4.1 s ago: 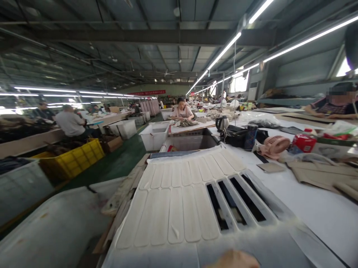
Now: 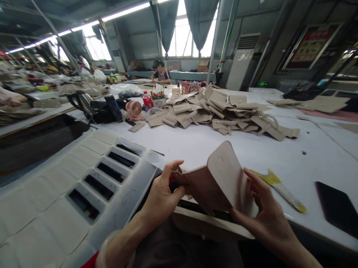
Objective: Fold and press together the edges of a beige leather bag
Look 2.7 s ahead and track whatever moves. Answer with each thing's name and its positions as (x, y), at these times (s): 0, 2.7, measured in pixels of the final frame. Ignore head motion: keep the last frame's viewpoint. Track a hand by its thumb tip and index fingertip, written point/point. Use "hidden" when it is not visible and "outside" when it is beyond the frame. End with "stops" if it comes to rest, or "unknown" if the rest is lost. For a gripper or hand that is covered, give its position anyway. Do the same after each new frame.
beige leather bag: (218, 186) (183, 207)
left hand: (184, 186)/(183, 162) (168, 194)/(180, 192)
right hand: (233, 203)/(246, 172) (193, 207)/(188, 197)

